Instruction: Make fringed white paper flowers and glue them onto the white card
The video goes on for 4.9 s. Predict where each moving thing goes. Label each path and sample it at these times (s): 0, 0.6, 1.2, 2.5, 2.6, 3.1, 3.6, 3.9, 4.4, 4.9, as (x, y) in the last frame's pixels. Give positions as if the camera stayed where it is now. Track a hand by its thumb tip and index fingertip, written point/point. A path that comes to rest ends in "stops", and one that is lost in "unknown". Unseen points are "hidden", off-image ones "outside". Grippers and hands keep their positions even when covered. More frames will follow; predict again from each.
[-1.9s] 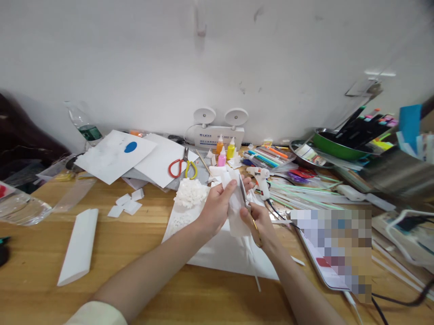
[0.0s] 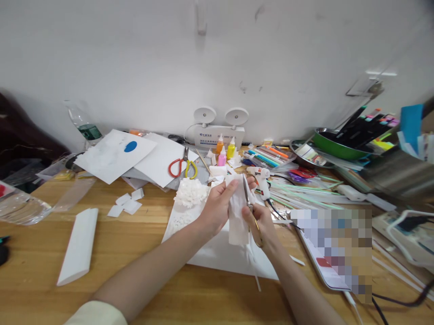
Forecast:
gold-handled scissors: (251, 210) (252, 211) (253, 211) (255, 201) (257, 200) (245, 206) stops
folded white paper strip: (237, 209) (238, 210) (240, 211) (231, 185) (236, 184) (226, 168) (226, 170) (228, 172) stops
left hand: (241, 179)/(251, 176) (242, 181)/(252, 178) (243, 181)/(250, 177) (232, 175)/(240, 175) (244, 185)/(249, 184) (224, 159)/(231, 153) (226, 162)/(233, 157) (228, 163)/(236, 160) stops
right hand: (239, 207)/(248, 221) (241, 207)/(250, 222) (240, 206)/(252, 223) (241, 201)/(242, 207) (244, 198)/(244, 205) (233, 206)/(233, 208) (231, 208)/(231, 213) stops

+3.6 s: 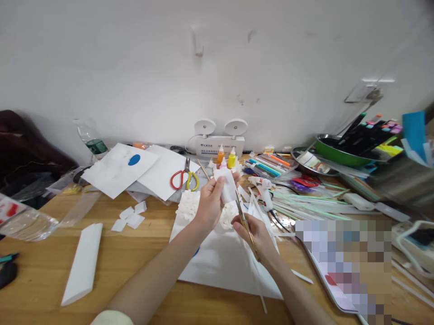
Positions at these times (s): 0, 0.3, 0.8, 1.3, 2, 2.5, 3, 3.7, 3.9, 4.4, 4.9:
folded white paper strip: (227, 185) (228, 187) (229, 188) (230, 188) (231, 189) (231, 189) (230, 189) (229, 186) (232, 190) (236, 197) (237, 197)
left hand: (226, 177)/(233, 172) (228, 179)/(235, 174) (230, 179)/(237, 175) (229, 179)/(236, 175) (229, 180)/(236, 176) (230, 180)/(238, 176) (229, 179)/(238, 176) (228, 179)/(236, 173) (231, 181)/(239, 177) (237, 185)/(246, 183) (238, 185)/(247, 182)
right hand: (233, 222)/(234, 228) (234, 222)/(235, 227) (234, 220)/(236, 226) (235, 220)/(237, 226) (235, 220)/(239, 227) (236, 220)/(249, 234) (236, 219)/(247, 236) (235, 220)/(243, 236) stops

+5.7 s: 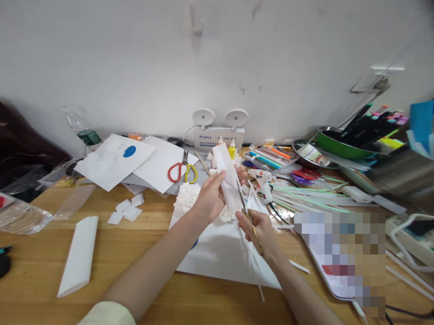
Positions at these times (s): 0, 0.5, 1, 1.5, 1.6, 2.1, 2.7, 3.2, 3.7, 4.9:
folded white paper strip: (228, 178) (227, 178) (229, 180) (234, 184) (234, 184) (236, 184) (235, 184) (234, 185) (234, 185) (237, 195)
left hand: (228, 171)/(237, 165) (227, 171)/(235, 165) (230, 173)/(239, 168) (237, 176)/(246, 173) (239, 177)/(247, 176) (241, 178)/(250, 179) (238, 175)/(247, 174) (235, 174)/(245, 172) (234, 174)/(244, 172) (237, 176)/(248, 174)

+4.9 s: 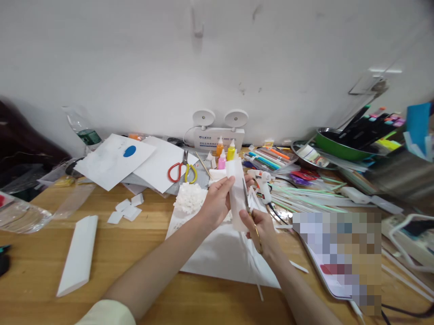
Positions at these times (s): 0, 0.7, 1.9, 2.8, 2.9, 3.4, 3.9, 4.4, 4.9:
folded white paper strip: (237, 195) (236, 195) (242, 201) (239, 205) (237, 206) (241, 211) stops
left hand: (237, 176)/(248, 174) (237, 176)/(245, 174) (246, 184)/(254, 184) (242, 179)/(251, 176) (241, 177)/(248, 173) (246, 184)/(254, 180) stops

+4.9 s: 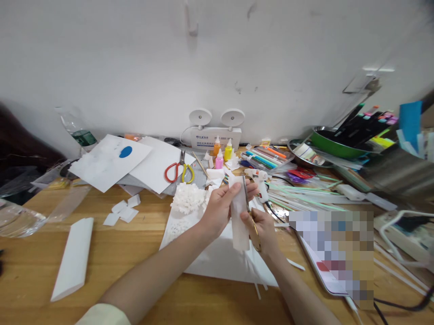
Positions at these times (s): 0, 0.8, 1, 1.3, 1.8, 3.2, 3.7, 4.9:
gold-handled scissors: (250, 213) (252, 206) (249, 210) (258, 207) (243, 215) (238, 219) stops
folded white paper strip: (239, 213) (217, 189) (225, 197) (234, 190) (211, 167) stops
left hand: (242, 183)/(250, 179) (213, 163)/(221, 159) (221, 168)/(229, 164) (239, 181)/(246, 177) (213, 162)/(220, 154) stops
right hand: (238, 211)/(252, 227) (239, 204)/(240, 211) (235, 212)/(237, 216) (240, 207)/(243, 212) (230, 214)/(231, 219) (227, 218)/(229, 227) (227, 217)/(231, 228) (228, 214)/(235, 231)

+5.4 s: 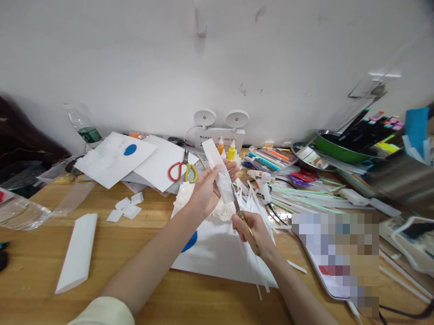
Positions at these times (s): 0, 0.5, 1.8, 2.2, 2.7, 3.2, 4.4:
folded white paper strip: (219, 171) (226, 178) (225, 177) (225, 177) (227, 177) (234, 183) (233, 183)
left hand: (222, 166)/(229, 158) (230, 172)/(236, 167) (229, 171)/(236, 166) (228, 170)/(237, 165) (230, 172)/(238, 166) (238, 178)/(247, 175) (234, 174)/(244, 170)

